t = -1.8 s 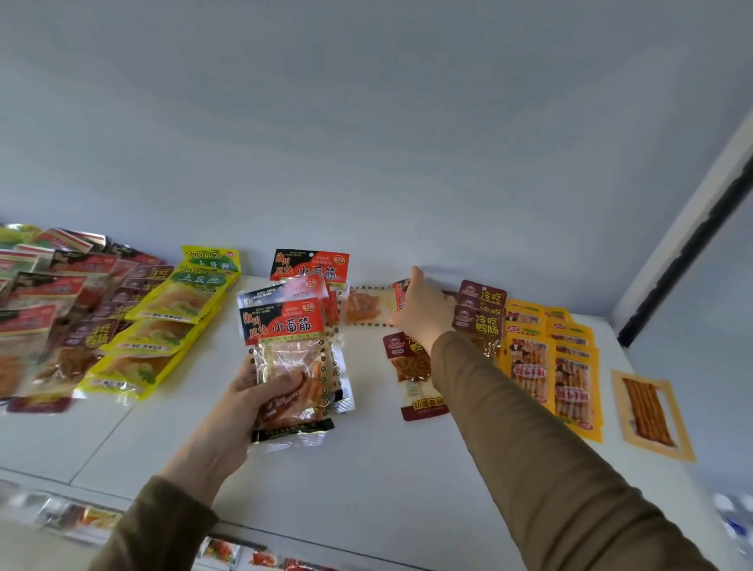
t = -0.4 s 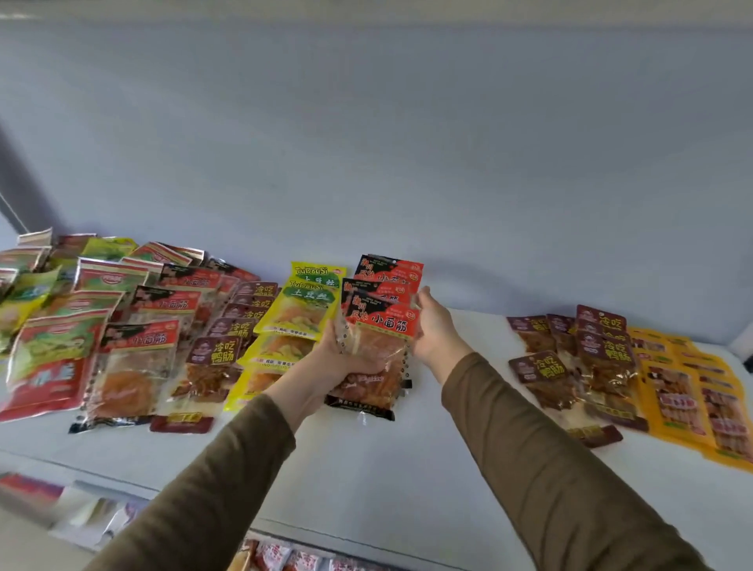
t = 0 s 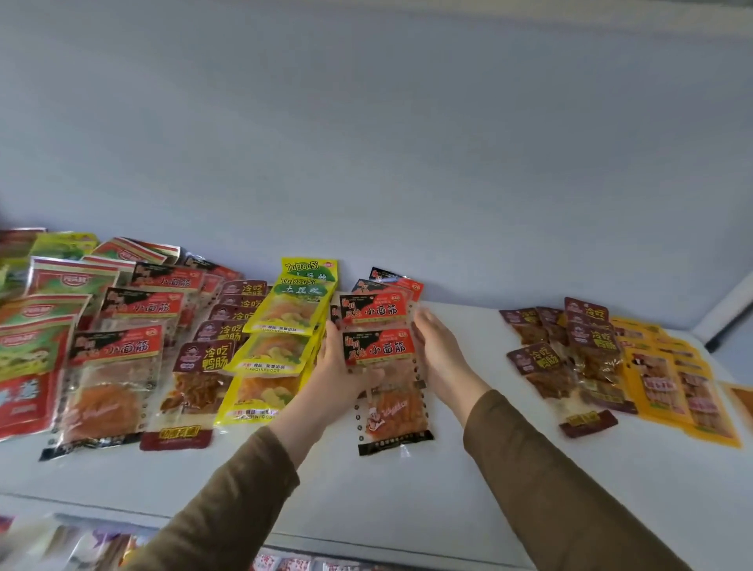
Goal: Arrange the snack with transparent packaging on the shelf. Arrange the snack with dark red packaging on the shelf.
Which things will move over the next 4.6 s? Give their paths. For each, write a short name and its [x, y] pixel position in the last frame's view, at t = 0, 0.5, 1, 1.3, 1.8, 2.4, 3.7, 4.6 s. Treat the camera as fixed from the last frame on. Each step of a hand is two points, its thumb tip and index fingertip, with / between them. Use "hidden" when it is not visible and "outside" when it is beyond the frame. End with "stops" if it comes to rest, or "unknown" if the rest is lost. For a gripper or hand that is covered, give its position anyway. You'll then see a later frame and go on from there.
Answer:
bunch of clear snack packets with red tops: [384, 374] [368, 384] stops
bunch of dark red snack packets: [579, 367] [579, 367] [579, 367] [579, 367] [579, 367] [570, 368] [558, 353] [490, 389]
pair of dark red snack packets: [535, 325] [535, 325] [535, 325] [535, 325] [535, 325] [535, 325] hidden [519, 337]
left hand: [386, 372]/[344, 312] [383, 373]/[341, 311] [380, 377]/[350, 317] [438, 377]/[422, 327] [566, 381]/[545, 338] [569, 394]/[529, 329] [531, 311]/[525, 315] [511, 376]/[467, 343]
right hand: [419, 306]/[403, 308] [394, 316]/[387, 305] [427, 340]/[423, 320] [487, 349]/[475, 331] [610, 362]/[598, 345] [588, 355]/[618, 308] [574, 354]/[583, 299] [527, 327]/[547, 311]

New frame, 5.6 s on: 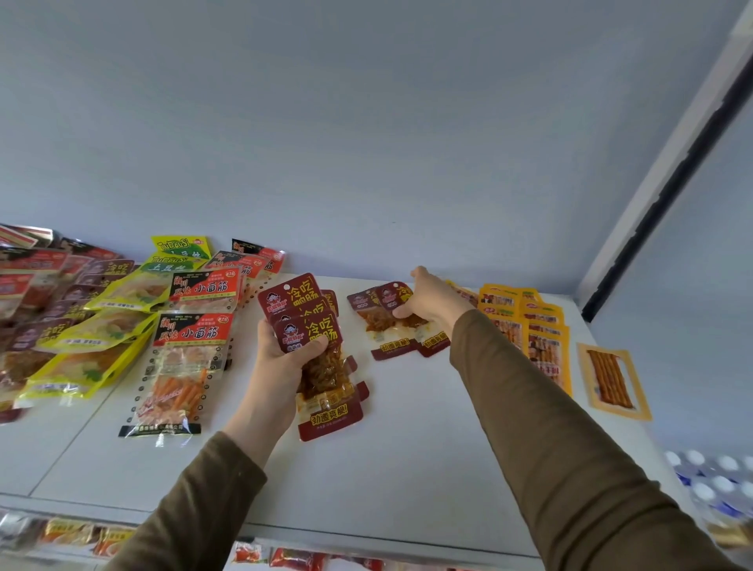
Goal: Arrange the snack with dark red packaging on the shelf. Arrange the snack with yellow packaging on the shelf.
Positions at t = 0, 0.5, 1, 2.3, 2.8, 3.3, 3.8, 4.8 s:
bunch of dark red snack packets: [314, 356] [302, 351] [304, 353] [280, 366] [281, 370] [283, 348] stops
pair of dark red snack packets: [395, 319] [396, 324] [382, 338] [305, 285] stops
bunch of small yellow snack packets: [500, 318] [500, 318] [500, 318] [500, 318] [500, 318] [500, 318] [507, 337] [497, 323]
left hand: [327, 337]/[291, 311] [313, 332]/[279, 309] [316, 333]/[280, 311] [298, 349]/[252, 291] [312, 363]/[277, 308] [437, 323]/[415, 288] [469, 306]/[435, 278] [488, 329]/[472, 283]
right hand: [396, 310]/[414, 274] [394, 282]/[407, 294] [360, 327]/[402, 292] [314, 292]/[306, 294] [315, 307]/[311, 297] [477, 314]/[486, 289] [479, 333]/[525, 308] [460, 328]/[498, 281]

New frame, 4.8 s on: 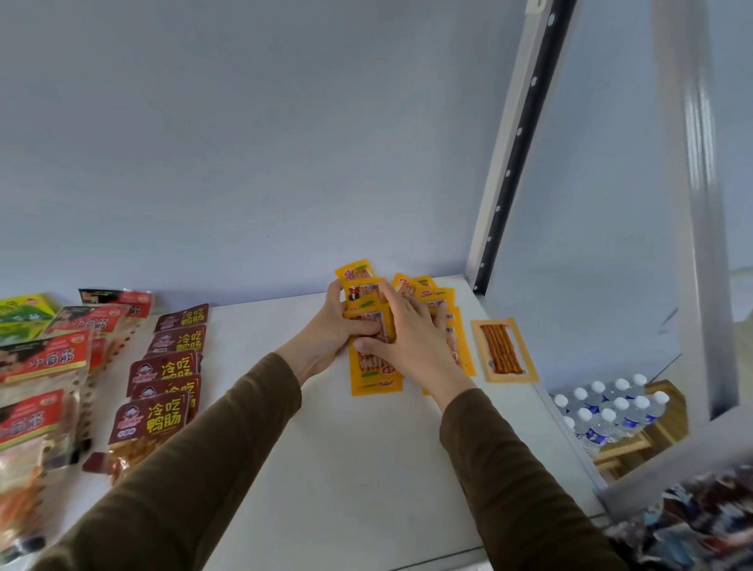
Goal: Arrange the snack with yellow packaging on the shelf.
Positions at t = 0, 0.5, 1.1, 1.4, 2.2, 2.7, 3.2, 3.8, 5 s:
bunch of small yellow snack packets: [369, 330] [308, 321] [255, 364] [266, 375] [254, 394] [247, 389] stops
bunch of small yellow snack packets: [449, 330] [449, 330] [449, 330] [449, 330] [449, 330] [449, 330] [449, 330] [440, 339] [341, 359]
small yellow snack packet: [409, 287] [409, 287] [409, 287] [409, 287] [409, 287] [409, 287] [401, 314] [397, 319] [281, 327]
orange-edged packet of snack sticks: [502, 350] [502, 350] [502, 350] [502, 350] [502, 350] [502, 350] [482, 346] hidden hidden
left hand: [383, 328]/[363, 284] [320, 332]/[298, 277] [245, 337]/[233, 301] [248, 344]/[238, 310] [269, 353]/[266, 315] [304, 336]/[297, 292] [397, 312]/[389, 293] [409, 321]/[405, 264] [301, 301]/[307, 285]
right hand: [353, 334]/[386, 277] [302, 342]/[327, 306] [246, 378]/[271, 329] [268, 376]/[296, 325] [254, 389]/[265, 356] [329, 346]/[341, 320] [480, 339]/[486, 335] [447, 341]/[468, 316] [336, 371]/[350, 322]

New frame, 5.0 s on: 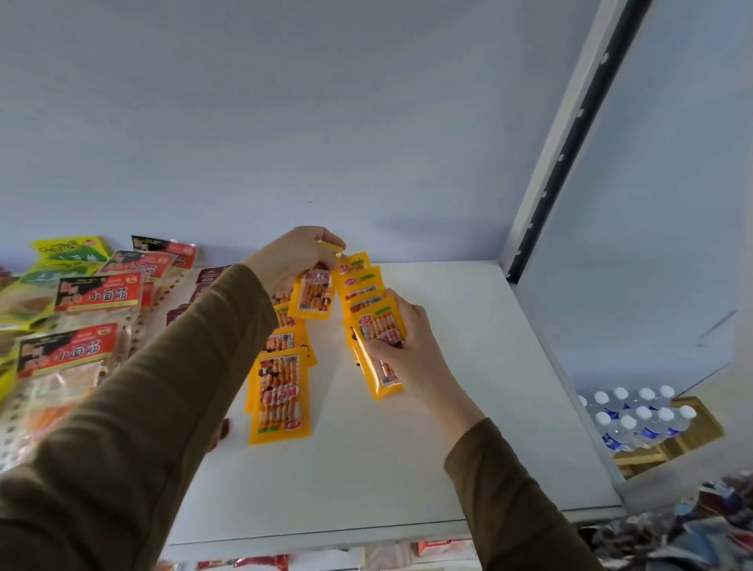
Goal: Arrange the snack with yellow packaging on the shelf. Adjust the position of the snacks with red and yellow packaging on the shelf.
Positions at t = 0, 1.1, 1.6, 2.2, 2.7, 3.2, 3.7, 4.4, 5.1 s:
bunch of small yellow snack packets: [372, 326] [351, 333] [353, 335] [329, 354] [220, 422] hidden hidden hidden hidden
small yellow snack packet: [314, 291] [288, 389] [286, 402] [276, 400] [276, 400] hidden hidden hidden hidden
left hand: [335, 268]/[343, 253] [287, 337]/[302, 313] [325, 419]/[318, 366] [253, 432]/[223, 371] outside outside outside outside outside
right hand: [365, 338]/[382, 293] [332, 336]/[335, 310] [341, 374]/[357, 326] [289, 390]/[303, 347] outside outside outside outside outside

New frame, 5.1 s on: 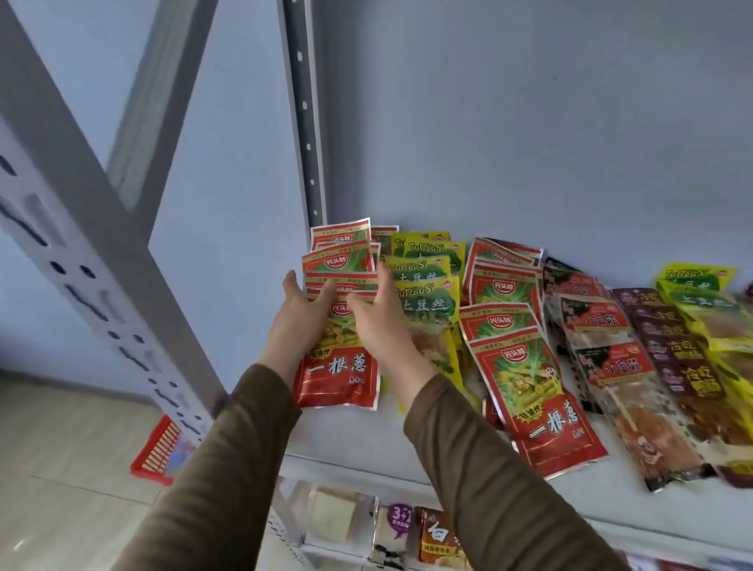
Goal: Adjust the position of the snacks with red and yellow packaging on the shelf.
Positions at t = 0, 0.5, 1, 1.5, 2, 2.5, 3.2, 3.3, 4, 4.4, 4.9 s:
bunch of red and green snack packets: [341, 318] [347, 321] [349, 324] [347, 327] [346, 329] [343, 331] [346, 332] stops
left hand: [333, 280]/[294, 269] [346, 262]/[320, 264] [359, 272]/[340, 272] [354, 263]/[333, 260] [338, 262]/[329, 259] [331, 265]/[324, 254] [331, 261]/[322, 246] [345, 289]/[337, 271] [361, 308]/[325, 269] [341, 254]/[347, 279] [338, 297]/[309, 282]
right hand: [351, 290]/[366, 260] [361, 260]/[371, 261] [363, 266]/[376, 268] [369, 251]/[382, 241] [380, 257]/[385, 247] [364, 269]/[379, 263] [369, 272]/[371, 282] [379, 265]/[371, 277] [399, 250]/[377, 257] [392, 247]/[364, 267] [405, 267]/[389, 268]

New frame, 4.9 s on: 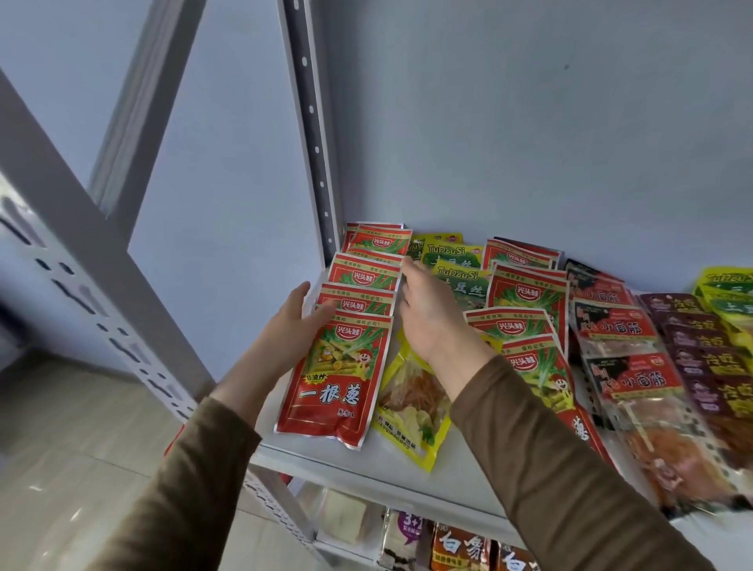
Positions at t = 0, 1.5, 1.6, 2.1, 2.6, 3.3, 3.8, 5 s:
bunch of yellow and green potato snack packets: [426, 359] [455, 347] [461, 357] [458, 368] [426, 360] [429, 369] [449, 380] [432, 360]
left hand: [336, 297]/[312, 282] [502, 394]/[470, 340] [488, 380]/[466, 335] [456, 379]/[422, 310] [433, 354]/[391, 302] [429, 362]/[408, 316] [448, 389]/[412, 325] [483, 370]/[457, 315]
right hand: [407, 268]/[393, 269] [557, 361]/[542, 310] [561, 360]/[547, 307] [506, 350]/[506, 302] [464, 314]/[456, 306] [504, 326]/[480, 315] [492, 348]/[465, 344] [466, 280]/[464, 285]

